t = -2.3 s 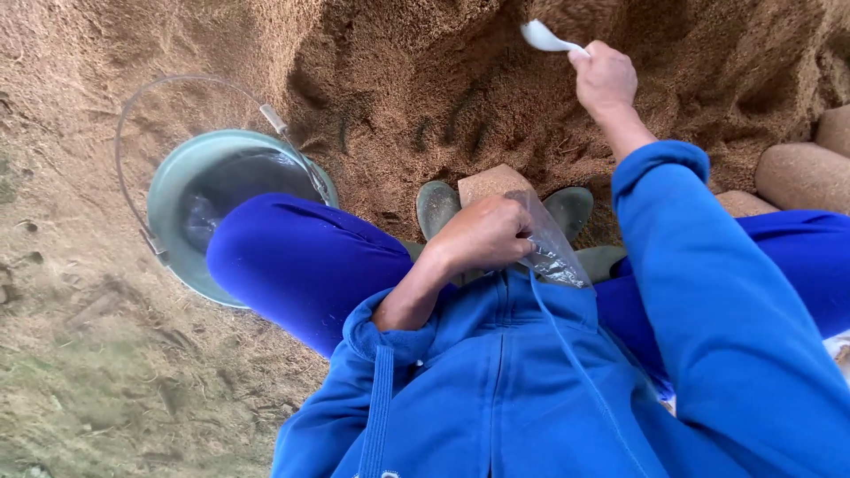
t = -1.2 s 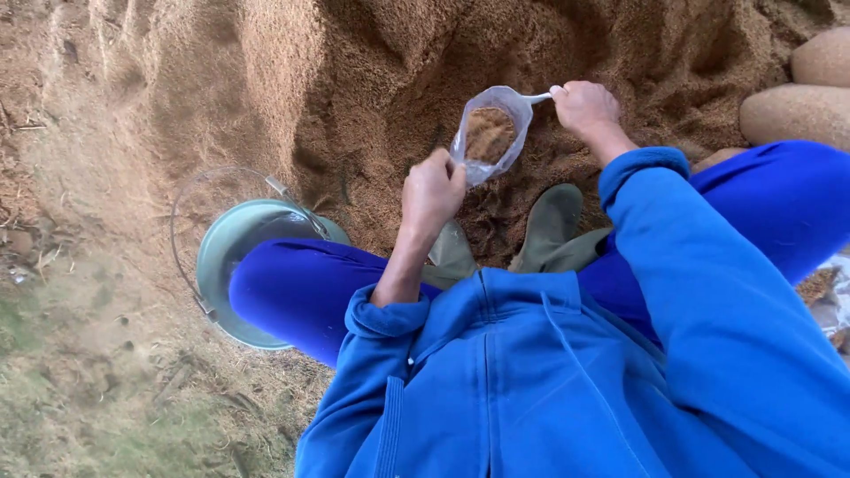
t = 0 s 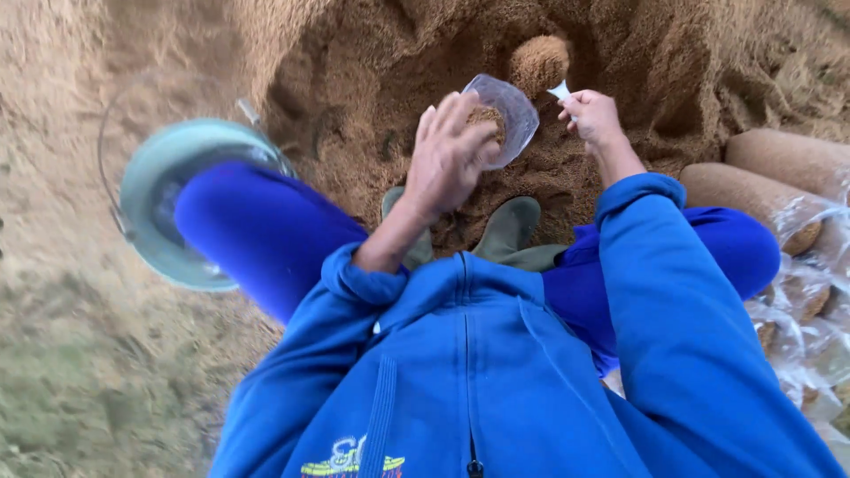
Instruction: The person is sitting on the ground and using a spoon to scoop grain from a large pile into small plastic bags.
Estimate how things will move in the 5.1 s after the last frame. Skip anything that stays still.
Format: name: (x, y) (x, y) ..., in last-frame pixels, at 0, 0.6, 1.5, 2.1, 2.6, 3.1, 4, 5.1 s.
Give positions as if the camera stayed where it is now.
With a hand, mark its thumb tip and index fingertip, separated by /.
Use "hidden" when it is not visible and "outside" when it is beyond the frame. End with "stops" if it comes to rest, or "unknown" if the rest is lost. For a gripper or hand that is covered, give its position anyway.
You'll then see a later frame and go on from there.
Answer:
white plastic spoon: (556, 88) (575, 51) (602, 108) (572, 82) (565, 76) (596, 48) (534, 59) (500, 109)
clear plastic bag of grain: (497, 123) (477, 106) (503, 114) (523, 107) (512, 106) (496, 99) (500, 93) (488, 81)
left hand: (493, 148)/(487, 133) (447, 101)/(438, 114) (479, 109)/(464, 130) (490, 108)/(481, 123) (473, 107)/(469, 118) (453, 103)/(461, 108) (464, 98)/(464, 87) (455, 102)/(466, 100)
right hand: (565, 101)/(560, 104) (594, 70)/(585, 70) (620, 132)/(613, 135) (577, 93)/(570, 90) (573, 89)/(568, 80) (610, 61)/(601, 47) (588, 67)/(583, 54) (518, 99)/(520, 94)

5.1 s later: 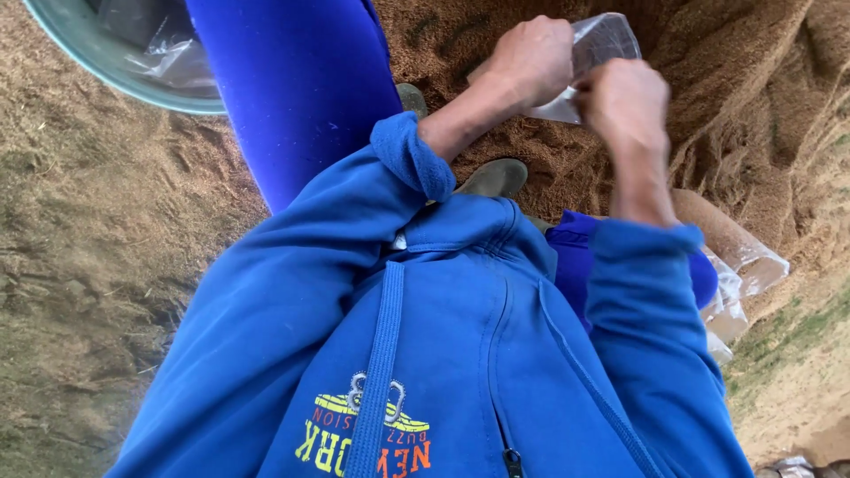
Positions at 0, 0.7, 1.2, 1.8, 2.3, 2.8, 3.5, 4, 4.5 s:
white plastic spoon: (567, 94) (568, 53) (571, 81) (644, 126) (634, 128) (595, 87) (653, 113) (645, 136) (603, 113)
clear plastic bag of grain: (587, 60) (593, 67) (587, 91) (588, 113) (588, 107) (596, 104) (602, 112) (588, 106) (598, 106)
left hand: (544, 56)/(550, 62) (550, 66)/(556, 75) (556, 78)/(553, 88) (564, 92)/(542, 103) (563, 86)/(545, 95) (570, 81)/(555, 92) (568, 88)/(559, 99) (577, 80)/(562, 86) (564, 86)/(558, 93)
right hand: (591, 98)/(593, 94) (574, 114)/(574, 114) (587, 106)/(588, 110) (658, 161)/(660, 144) (629, 159)/(630, 149) (592, 103)/(595, 90) (653, 138)/(653, 121) (660, 165)/(662, 153) (633, 131)/(630, 149)

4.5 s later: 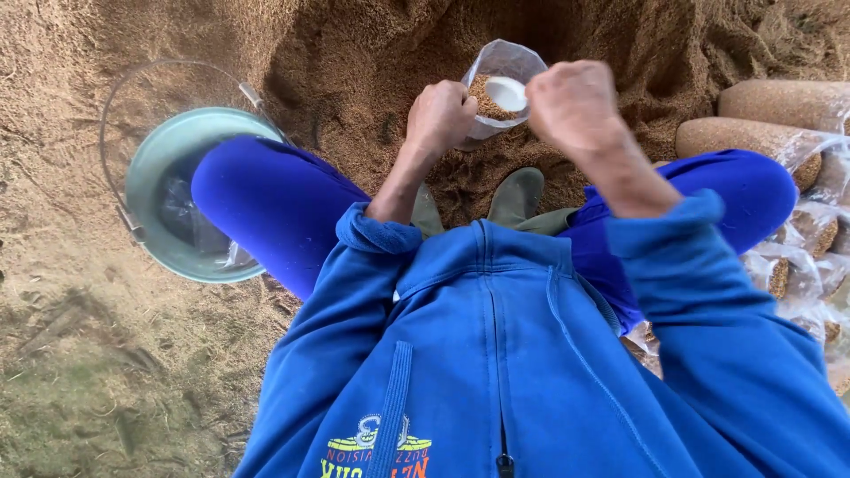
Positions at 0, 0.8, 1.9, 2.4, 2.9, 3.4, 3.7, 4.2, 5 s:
white plastic spoon: (509, 93) (490, 85) (488, 101) (483, 117) (493, 84) (587, 81) (646, 79) (557, 105) (538, 57)
clear plastic bag of grain: (499, 93) (488, 83) (488, 95) (487, 103) (482, 96) (498, 91) (503, 84) (503, 83) (504, 73)
left hand: (461, 105)/(466, 110) (460, 102)/(464, 114) (459, 110)/(460, 122) (460, 110)/(457, 116) (457, 110)/(453, 122) (467, 98)/(466, 120) (470, 97)/(470, 116) (470, 96)/(469, 115) (477, 91)/(479, 110)
right hand: (542, 85)/(556, 96) (526, 103)/(532, 100) (508, 114)/(527, 116) (504, 109)/(506, 115) (531, 94)/(518, 89) (663, 95)/(670, 92) (642, 92)/(636, 97) (555, 120)/(557, 110) (554, 62)/(547, 53)

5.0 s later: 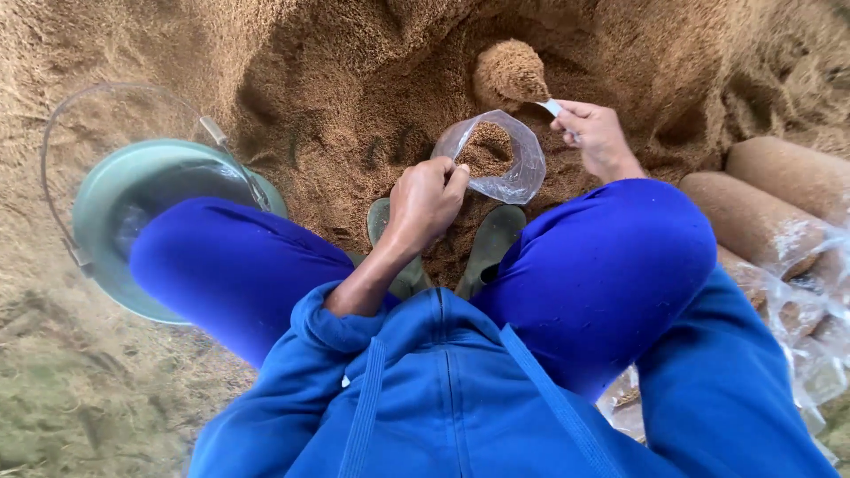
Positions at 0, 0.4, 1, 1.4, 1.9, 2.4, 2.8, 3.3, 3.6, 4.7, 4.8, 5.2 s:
white plastic spoon: (543, 102) (629, 83) (521, 159) (497, 149) (491, 137) (502, 136) (546, 158) (586, 85) (576, 60) (608, 92) (604, 112) (530, 157)
clear plastic bag of grain: (493, 157) (484, 164) (473, 160) (470, 147) (473, 145) (481, 154) (486, 166) (496, 172) (499, 159) (507, 158) stops
left hand: (459, 175)/(460, 193) (451, 179)/(451, 201) (436, 174)/(436, 198) (451, 166)/(449, 192) (457, 181)/(458, 199) (463, 194)/(458, 210) (454, 206)/(450, 215) (462, 192)/(449, 203) (460, 177)/(454, 191) (459, 172)/(465, 182) (456, 171)/(460, 193) (470, 162)/(463, 188)
right hand: (560, 113)/(554, 98) (662, 85)/(648, 75) (562, 166)/(546, 152) (544, 155)/(549, 156) (542, 148)/(542, 157) (545, 159)/(540, 159) (607, 191)/(602, 168) (614, 114)/(614, 105) (589, 94)/(586, 83) (637, 117)/(627, 96) (636, 142)/(626, 117) (574, 177)/(569, 173)

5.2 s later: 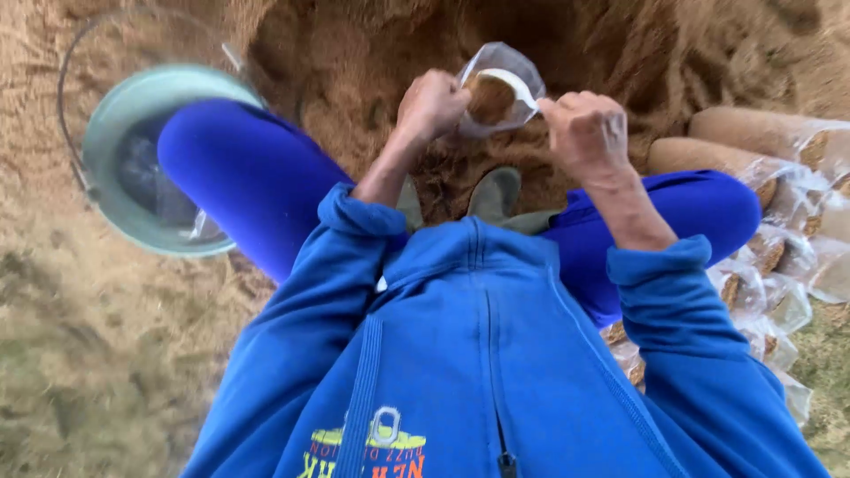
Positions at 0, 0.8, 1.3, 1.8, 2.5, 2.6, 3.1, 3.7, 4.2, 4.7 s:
white plastic spoon: (515, 88) (492, 75) (486, 105) (558, 58) (579, 100) (591, 100) (520, 76) (519, 59) (580, 30) (514, 63)
clear plastic bag of grain: (497, 92) (482, 81) (483, 83) (501, 96) (492, 114) (492, 114) (498, 96) (502, 86) (506, 80) (494, 71)
left hand: (463, 94)/(457, 118) (456, 106)/(456, 121) (457, 106)/(458, 116) (474, 94)/(460, 110) (451, 104)/(444, 103) (448, 104)/(444, 88) (457, 93)/(455, 91) (464, 87)/(457, 96) (473, 98)/(471, 113) (461, 83)/(463, 96)
right hand: (554, 103)/(549, 100) (533, 80)/(538, 78) (521, 121)/(527, 106) (608, 80)/(608, 65) (600, 120)/(589, 121) (603, 127)/(597, 125) (530, 98)/(526, 86) (532, 75)/(526, 65) (603, 51)/(594, 38) (558, 88)/(549, 75)

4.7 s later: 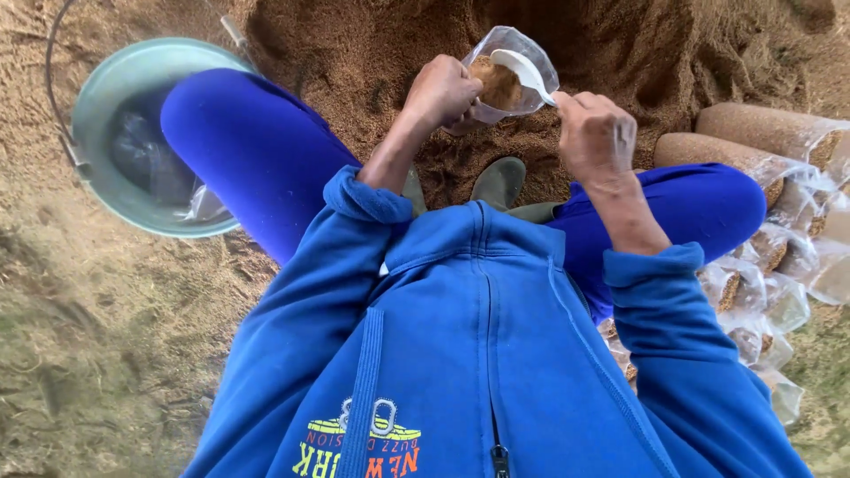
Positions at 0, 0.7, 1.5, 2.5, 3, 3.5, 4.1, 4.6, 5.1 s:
white plastic spoon: (526, 73) (499, 76) (487, 66) (475, 114) (456, 123) (474, 87) (552, 80) (548, 116) (508, 83)
clear plastic bag of grain: (505, 80) (495, 62) (493, 52) (480, 92) (467, 85) (474, 95) (492, 109) (491, 111) (494, 97)
left hand: (470, 89)/(471, 102) (467, 82)/(465, 84) (463, 82)/(466, 84) (447, 68)/(442, 78) (432, 106)/(434, 99) (441, 115)/(432, 110) (448, 114)/(432, 126) (459, 114)/(436, 126) (467, 103)/(440, 118)
right hand: (569, 103)/(561, 89) (545, 88)/(541, 76) (523, 67)/(523, 68) (515, 119)/(516, 120) (478, 121)/(477, 127) (505, 97)/(511, 99) (602, 96)/(599, 79) (574, 123)/(566, 126) (517, 98)/(517, 85)

